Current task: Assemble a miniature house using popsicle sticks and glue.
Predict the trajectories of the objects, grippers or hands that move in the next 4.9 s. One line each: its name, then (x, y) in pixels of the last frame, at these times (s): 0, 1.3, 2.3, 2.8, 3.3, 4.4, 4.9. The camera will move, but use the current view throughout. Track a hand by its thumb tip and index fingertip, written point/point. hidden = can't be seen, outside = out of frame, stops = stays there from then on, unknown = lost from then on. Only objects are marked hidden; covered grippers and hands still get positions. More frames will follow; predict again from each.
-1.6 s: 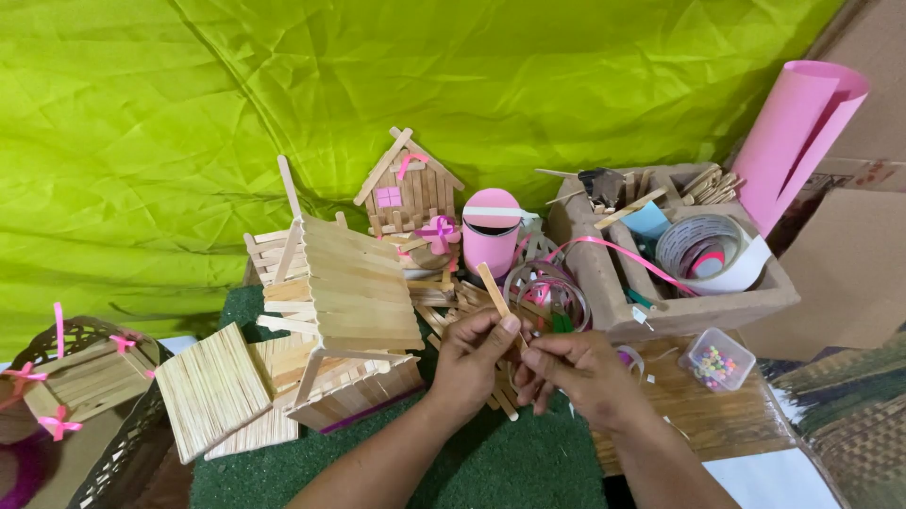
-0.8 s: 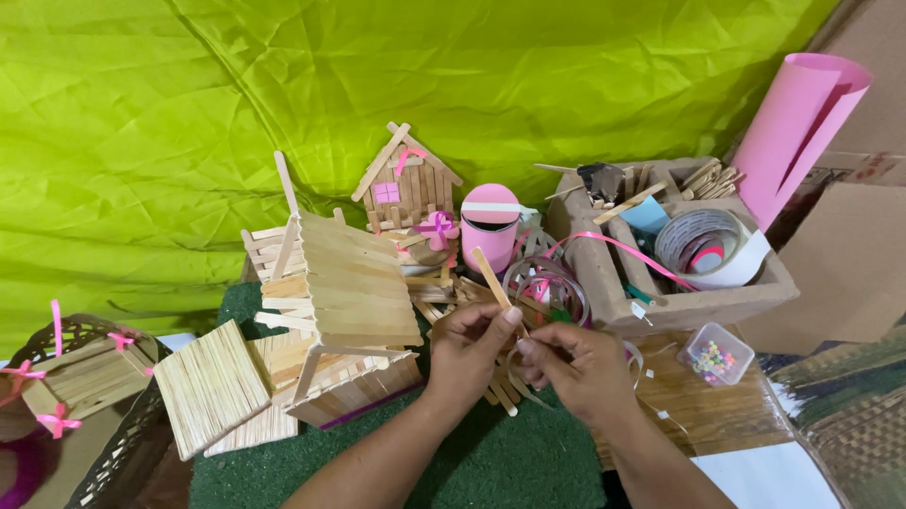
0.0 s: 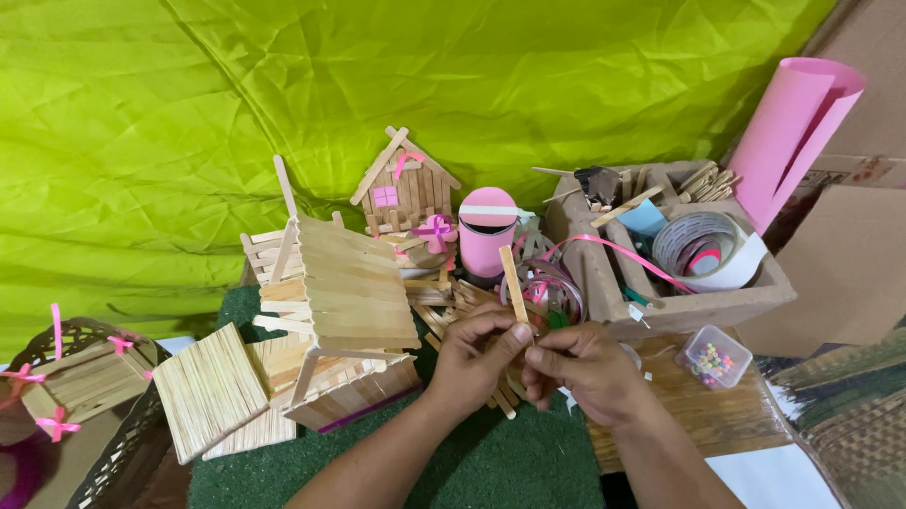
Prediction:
single wooden popsicle stick: (521, 314) (537, 388) (533, 361) (532, 360) (541, 352) (515, 330) (528, 328)
white tape backing strip: hidden hidden hidden hidden hidden (537, 339) (584, 328)
left hand: (528, 333)/(535, 331) (551, 371)/(551, 390) (538, 348)/(542, 358) (536, 348)/(537, 361) (533, 346)/(544, 361) (520, 333)/(528, 321) (492, 304)/(507, 295)
right hand: (527, 359)/(525, 375) (555, 339)/(540, 334) (556, 335)/(545, 341) (553, 336)/(547, 341) (556, 336)/(549, 345) (548, 344)/(552, 357) (627, 343)/(629, 344)

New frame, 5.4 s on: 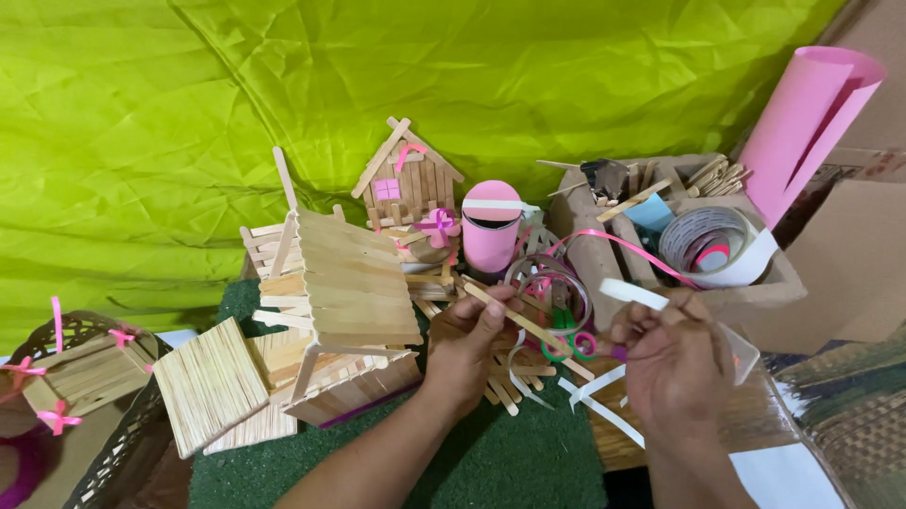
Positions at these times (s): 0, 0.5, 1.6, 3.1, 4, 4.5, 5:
single wooden popsicle stick: (528, 327) (527, 335) (517, 331) (424, 364) (389, 364) stops
left hand: (501, 305)/(512, 292) (507, 308)/(516, 297) (491, 308)/(510, 290) (302, 408)/(295, 380) (334, 397)/(319, 369) (337, 391)/(329, 374) (336, 390)/(331, 375)
right hand: (664, 321)/(667, 316) (561, 322)/(548, 310) (548, 353)/(535, 350) (478, 358)/(480, 353) (458, 349)/(460, 345) (452, 350)/(455, 349) (448, 350)/(450, 342)

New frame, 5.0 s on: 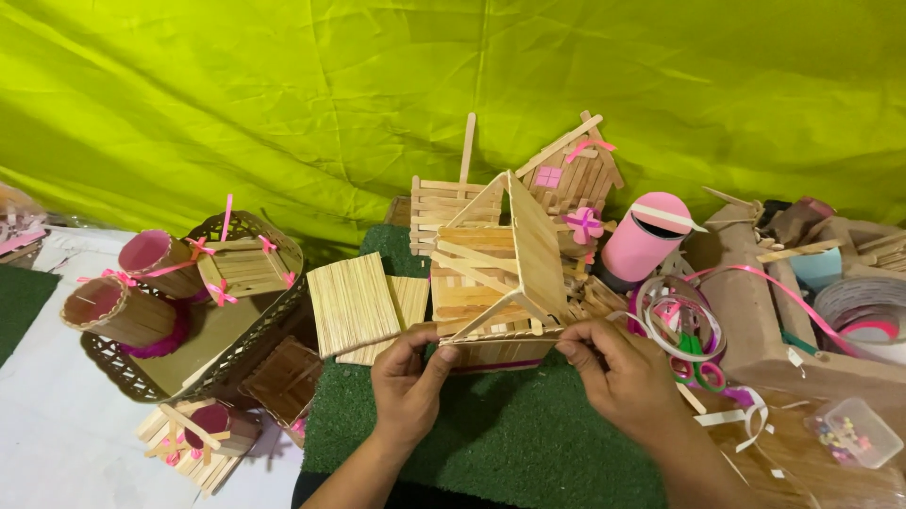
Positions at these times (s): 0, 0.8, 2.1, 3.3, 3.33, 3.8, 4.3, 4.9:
right hand: (565, 347)/(566, 339) (558, 349)/(566, 338) (560, 346)/(568, 340) (559, 347)/(569, 346) (559, 347)/(568, 347) (558, 350)/(567, 353) (573, 355)/(573, 334) (552, 355)/(549, 347)

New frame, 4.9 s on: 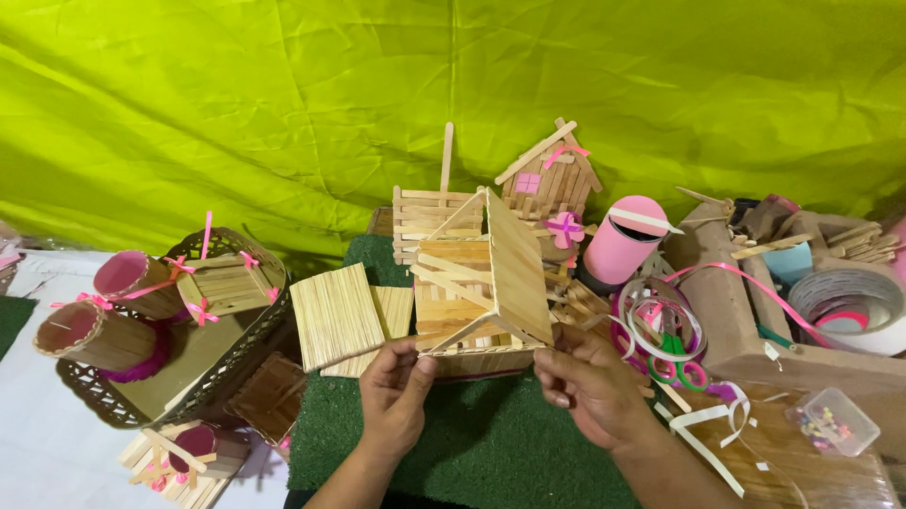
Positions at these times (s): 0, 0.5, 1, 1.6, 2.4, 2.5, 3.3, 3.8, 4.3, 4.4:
left hand: (430, 363)/(431, 343) (430, 365)/(431, 346) (429, 363)/(431, 341) (434, 370)/(433, 343) (476, 370)/(469, 346) (476, 370)/(469, 345) (474, 370)/(471, 347) (472, 369)/(471, 348) (463, 374)/(459, 352) (463, 375)/(459, 358)
right hand: (538, 360)/(534, 351) (539, 357)/(538, 361) (536, 371)/(533, 346) (527, 359)/(530, 331) (520, 367)/(526, 332) (515, 370)/(521, 343) (505, 364)/(516, 325) (532, 359)/(539, 328) (534, 364)/(544, 341) (534, 364)/(543, 336)

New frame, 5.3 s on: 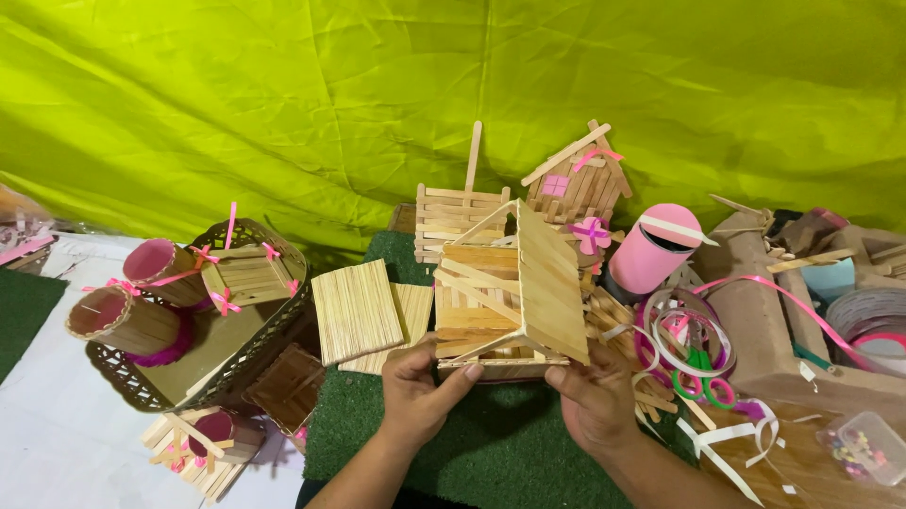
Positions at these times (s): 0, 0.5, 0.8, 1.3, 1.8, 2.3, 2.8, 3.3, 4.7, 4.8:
single wooden popsicle stick: (501, 362) (500, 361) (499, 359) (499, 359) (499, 360) (500, 357) (500, 350) (495, 352) (487, 333) (488, 330)
half-roofed popsicle stick house: (505, 298) (502, 297) (503, 296) (502, 297) (502, 297) (504, 296) (503, 291) (497, 291) (489, 282) (490, 279)
left hand: (478, 368)/(474, 351) (476, 366)/(478, 346) (475, 364)/(478, 348) (471, 370)/(474, 348) (479, 379)/(473, 350) (456, 376)/(464, 346) (429, 364)/(440, 326) (425, 338)/(447, 327) (441, 266)/(434, 248) (435, 263)/(435, 250)
right hand: (549, 375)/(555, 336) (540, 370)/(552, 329) (547, 364)/(555, 321) (548, 369)/(555, 334) (545, 377)/(558, 330) (591, 351)/(586, 362) (585, 335)/(567, 330) (562, 362)/(576, 357) (518, 366)/(522, 352) (522, 365)/(527, 351)

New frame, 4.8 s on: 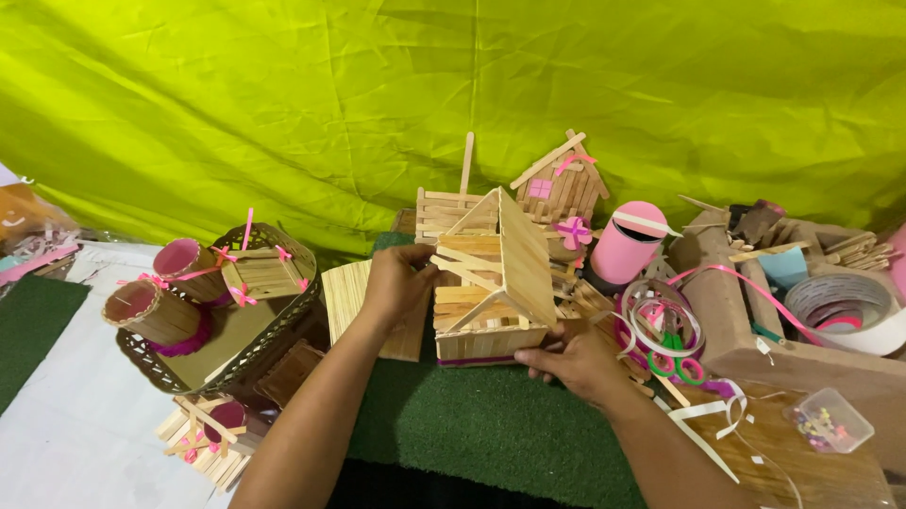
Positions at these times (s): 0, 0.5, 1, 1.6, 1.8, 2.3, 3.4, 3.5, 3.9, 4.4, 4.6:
half-roofed popsicle stick house: (491, 283) (511, 268) (507, 285) (503, 288) (509, 292) stops
left hand: (440, 270)/(440, 257) (447, 292)/(446, 296) (454, 326)/(453, 331) (466, 331)/(451, 303) (466, 330)/(453, 300) (462, 337)/(450, 302) stops
right hand: (522, 362)/(526, 349) (577, 292)/(576, 269) (550, 274)/(551, 256) (560, 365)/(565, 344) (537, 352)/(562, 374) (542, 345)/(558, 375) stops

